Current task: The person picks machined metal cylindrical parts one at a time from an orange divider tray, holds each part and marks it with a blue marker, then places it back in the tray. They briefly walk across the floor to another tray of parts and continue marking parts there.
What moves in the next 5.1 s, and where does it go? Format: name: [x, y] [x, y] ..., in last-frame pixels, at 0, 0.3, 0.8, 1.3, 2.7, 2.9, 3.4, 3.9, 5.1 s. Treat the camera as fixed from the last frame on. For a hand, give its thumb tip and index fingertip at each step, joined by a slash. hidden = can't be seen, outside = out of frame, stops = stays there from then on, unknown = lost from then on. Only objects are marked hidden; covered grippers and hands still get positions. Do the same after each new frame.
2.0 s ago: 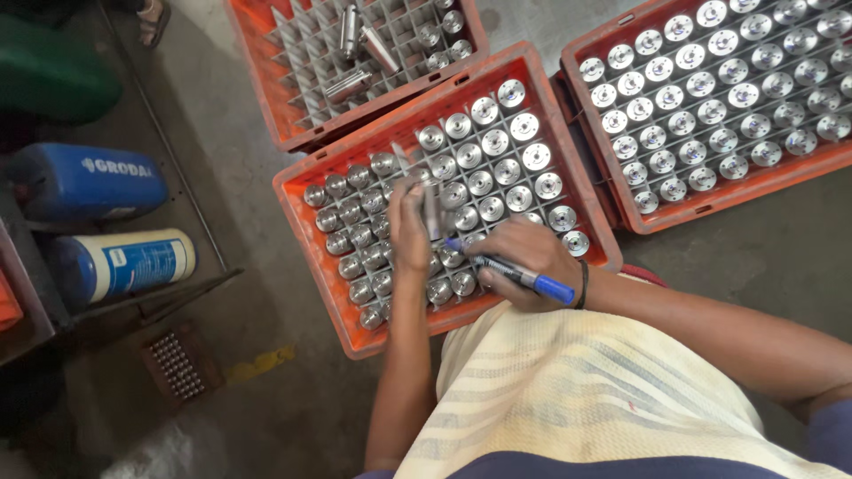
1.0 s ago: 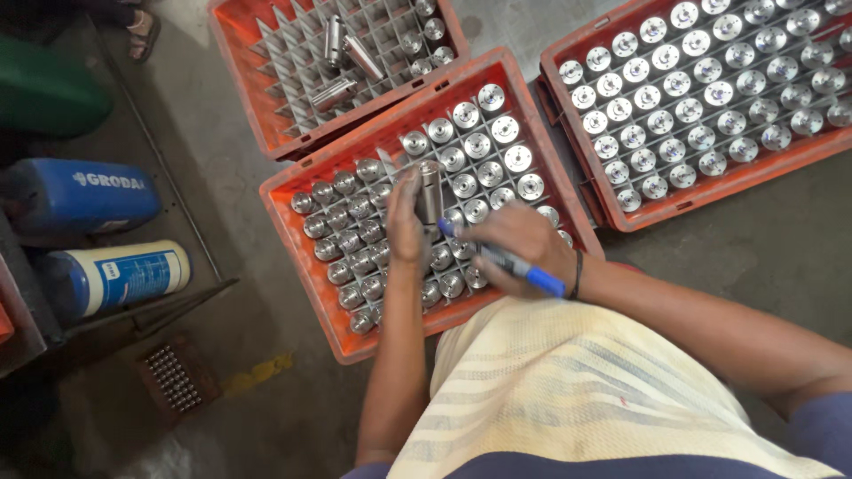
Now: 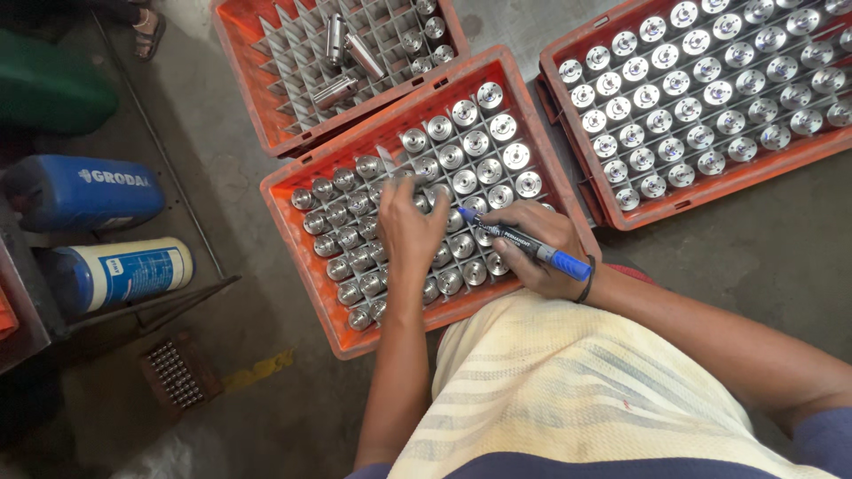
blue marker: [527, 245] [529, 239] [522, 256] [522, 243] [486, 258] [485, 256] [489, 246] [469, 279] [484, 245]
steel cylinder: hidden [414, 169] [443, 200] [430, 174] hidden hidden hidden hidden hidden
steel cylinder: [345, 178] [345, 178] [345, 178] [345, 178] [417, 213] [416, 217] [369, 170] stops
steel cylinder: [324, 189] [324, 189] [324, 189] [324, 189] [324, 189] [324, 189] [339, 187] [374, 210] [344, 182]
left hand: [443, 189]/[423, 178] [426, 183]/[404, 156] [415, 174]/[435, 159] [445, 178]/[423, 154] [397, 188]/[409, 179] [403, 196]/[409, 179] [370, 195]/[334, 177] [353, 182]/[372, 177] [374, 213]/[342, 197]
right hand: [498, 241]/[490, 220] [500, 235]/[490, 213] [493, 252]/[481, 228] [496, 240]/[489, 216] [459, 259]/[448, 239] [460, 258]/[446, 237] [464, 249]/[453, 229] [448, 279]/[432, 262] [461, 248]/[447, 229]

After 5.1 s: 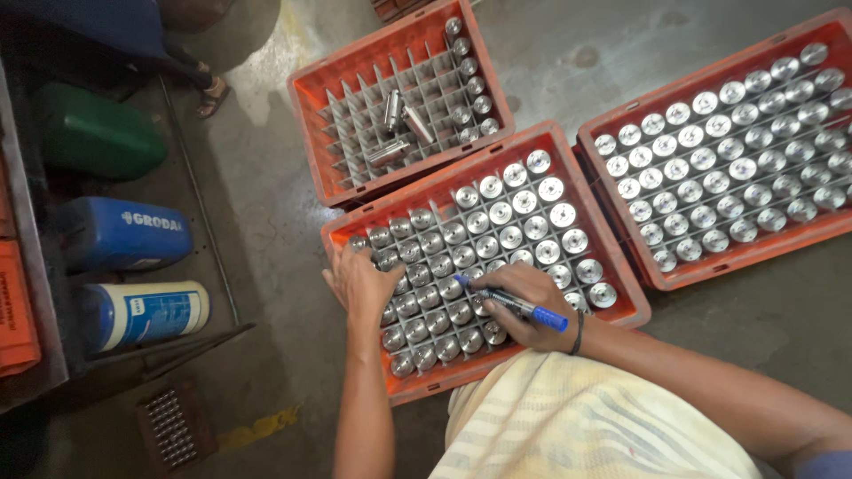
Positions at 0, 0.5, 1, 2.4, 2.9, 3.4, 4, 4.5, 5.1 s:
blue marker: [513, 302] [501, 326] [514, 317] [515, 323] [515, 317] [524, 314] [513, 345] [531, 314] [513, 323]
steel cylinder: [387, 259] [421, 273] [434, 286] [386, 266] stops
steel cylinder: hidden hidden hidden [442, 279] [398, 261] [408, 257] stops
steel cylinder: hidden hidden hidden hidden hidden [400, 279] [440, 288] [416, 282] hidden
left hand: [399, 270]/[370, 253] [395, 253]/[415, 244] [428, 263]/[429, 249] [423, 259]/[431, 249] [406, 262]/[389, 244] [414, 283]/[398, 264] [436, 268]/[433, 258] [431, 290]/[410, 270] [425, 251]/[446, 240]
right hand: [489, 304]/[477, 285] [479, 326]/[465, 311] [489, 317]/[475, 294] [489, 325]/[475, 302] [490, 316]/[476, 295] [494, 314]/[482, 294] [490, 348]/[475, 329] [504, 313]/[493, 290] [488, 326]/[476, 304]

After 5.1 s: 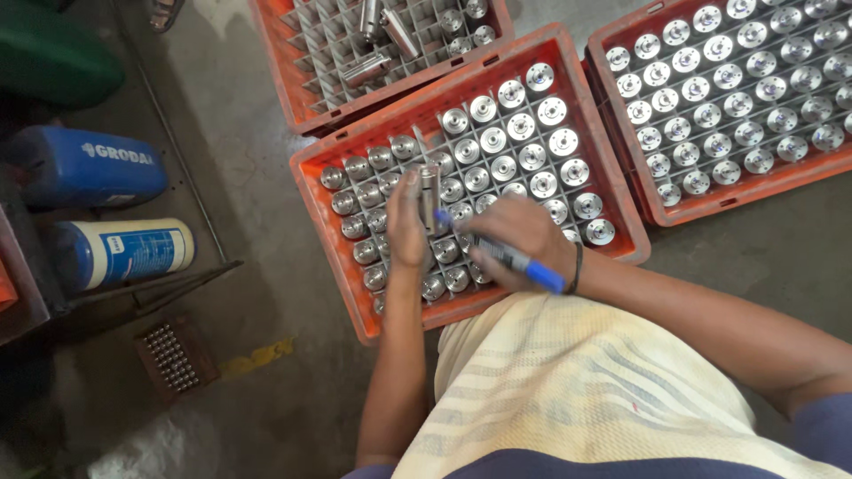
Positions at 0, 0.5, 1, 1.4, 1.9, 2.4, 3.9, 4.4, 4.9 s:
blue marker: [502, 253] [513, 258] [526, 244] [523, 239] [496, 289] [492, 272] [481, 285] [492, 256] [479, 276]
steel cylinder: [430, 197] [437, 214] [388, 237] hidden hidden hidden hidden hidden hidden
steel cylinder: [354, 226] [354, 226] [345, 229] [337, 231] [418, 225] [363, 227] [350, 231] stops
steel cylinder: hidden hidden hidden hidden hidden hidden [402, 239] [376, 219] hidden
steel cylinder: [343, 202] [343, 202] [343, 202] [343, 202] [343, 202] [343, 202] [343, 202] [340, 204] [394, 223]
left hand: [410, 179]/[434, 167] [425, 194]/[428, 178] [403, 229]/[366, 208] [356, 232]/[328, 217] [390, 202]/[412, 189] [367, 217]/[358, 209] [380, 218]/[394, 208] [362, 214]/[332, 197] [366, 205]/[392, 193]
right hand: [476, 255]/[464, 234] [485, 260]/[474, 239] [500, 245]/[488, 222] [495, 238]/[486, 216] [469, 291]/[453, 277] [466, 275]/[450, 253] [459, 292]/[443, 273] [468, 258]/[452, 238] [455, 281]/[442, 263]

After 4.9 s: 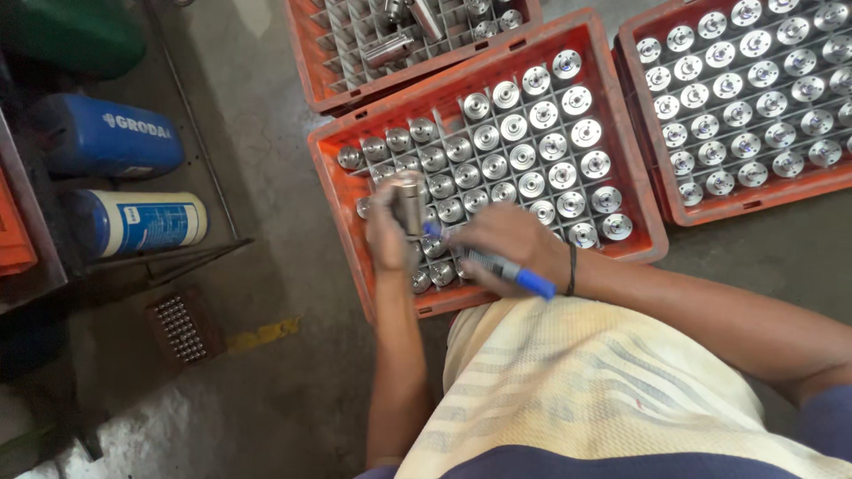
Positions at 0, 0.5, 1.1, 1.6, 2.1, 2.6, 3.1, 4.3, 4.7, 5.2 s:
blue marker: [493, 262] [511, 253] [508, 245] [494, 273] [513, 263] [546, 245] [616, 222] [597, 240] [599, 249] [624, 220]
steel cylinder: [410, 205] [428, 216] hidden hidden [376, 174] stops
steel cylinder: [349, 157] [349, 157] [344, 159] [388, 187] [443, 202] [448, 124] [503, 97] stops
steel cylinder: hidden hidden [603, 134] [603, 134] [603, 134] [603, 134] [603, 134] [603, 134] [603, 134] [537, 178]
left hand: [383, 186]/[409, 176] [419, 199]/[424, 188] [362, 174]/[333, 157] [358, 161]/[382, 155] [429, 180]/[436, 169] [437, 132]/[413, 116] [446, 170]/[435, 152] [465, 182]/[482, 176] [484, 192]/[475, 188] [513, 202]/[487, 177]
right hand: [468, 265]/[456, 247] [482, 254]/[468, 232] [482, 248]/[469, 228] [470, 272]/[454, 252] [486, 262]/[472, 241] [518, 237]/[512, 213] [588, 207]/[585, 185] [560, 240]/[550, 215] [565, 246]/[552, 226] [588, 215]/[581, 194]

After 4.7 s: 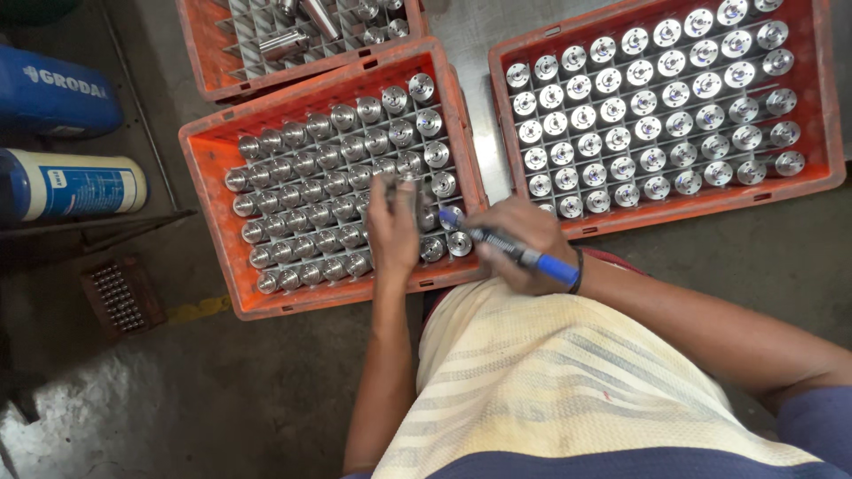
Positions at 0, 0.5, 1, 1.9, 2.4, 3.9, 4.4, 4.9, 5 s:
blue marker: [511, 249] [536, 223] [517, 246] [529, 227] [495, 261] [501, 254] [515, 247] [518, 225] [522, 222]
steel cylinder: hidden hidden hidden [411, 156] [432, 181] hidden hidden hidden hidden
steel cylinder: hidden hidden hidden hidden hidden [434, 182] [432, 175] [439, 145] [439, 145]
left hand: [417, 184]/[411, 178] [447, 195]/[424, 168] [408, 163]/[439, 161] [422, 171]/[394, 154] [410, 158]/[433, 150] [408, 147]/[446, 149] [426, 146]/[437, 143] [419, 139]/[387, 116] [403, 134]/[379, 111]
right hand: [482, 244]/[470, 225] [504, 216]/[499, 195] [488, 241]/[475, 225] [501, 220]/[493, 203] [470, 254]/[458, 236] [473, 248]/[464, 234] [487, 244]/[475, 225] [492, 221]/[483, 201] [494, 216]/[485, 196]

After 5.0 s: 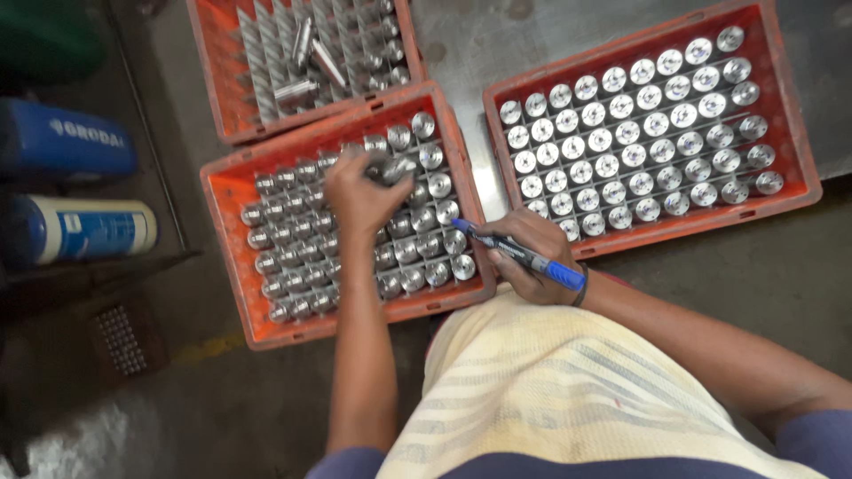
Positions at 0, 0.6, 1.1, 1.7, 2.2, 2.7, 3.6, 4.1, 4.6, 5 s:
blue marker: [520, 254] [507, 258] [510, 251] [513, 254] [510, 253] [513, 250] [493, 265] [500, 252] [508, 235] [491, 262]
steel cylinder: [397, 170] [436, 210] [399, 175] hidden hidden hidden hidden hidden hidden hidden
steel cylinder: [430, 156] [430, 156] [430, 156] [395, 160] [440, 208] [416, 168] [431, 157] [431, 157] hidden hidden
steel cylinder: [398, 137] [398, 137] [398, 137] [398, 137] [398, 137] [398, 137] [436, 194] [418, 185] [396, 127] [396, 127]
steel cylinder: [422, 125] [422, 125] [422, 125] [422, 125] [422, 125] [422, 125] [422, 125] [422, 125] [422, 125] [415, 172]
left hand: [405, 176]/[381, 156] [422, 185]/[430, 171] [407, 178]/[390, 159] [370, 156]/[387, 141] [428, 183]/[437, 176] [424, 173]/[406, 153] [409, 169]/[429, 157] [401, 163]/[416, 159] [432, 133]/[404, 117] [389, 135]/[426, 140]
right hand: [493, 249]/[483, 231] [483, 257]/[475, 236] [486, 249]/[477, 230] [484, 249]/[477, 232] [482, 251]/[474, 230] [485, 245]/[479, 226] [471, 264]/[460, 245] [473, 249]/[464, 229] [485, 233]/[478, 212] [468, 258]/[459, 236]

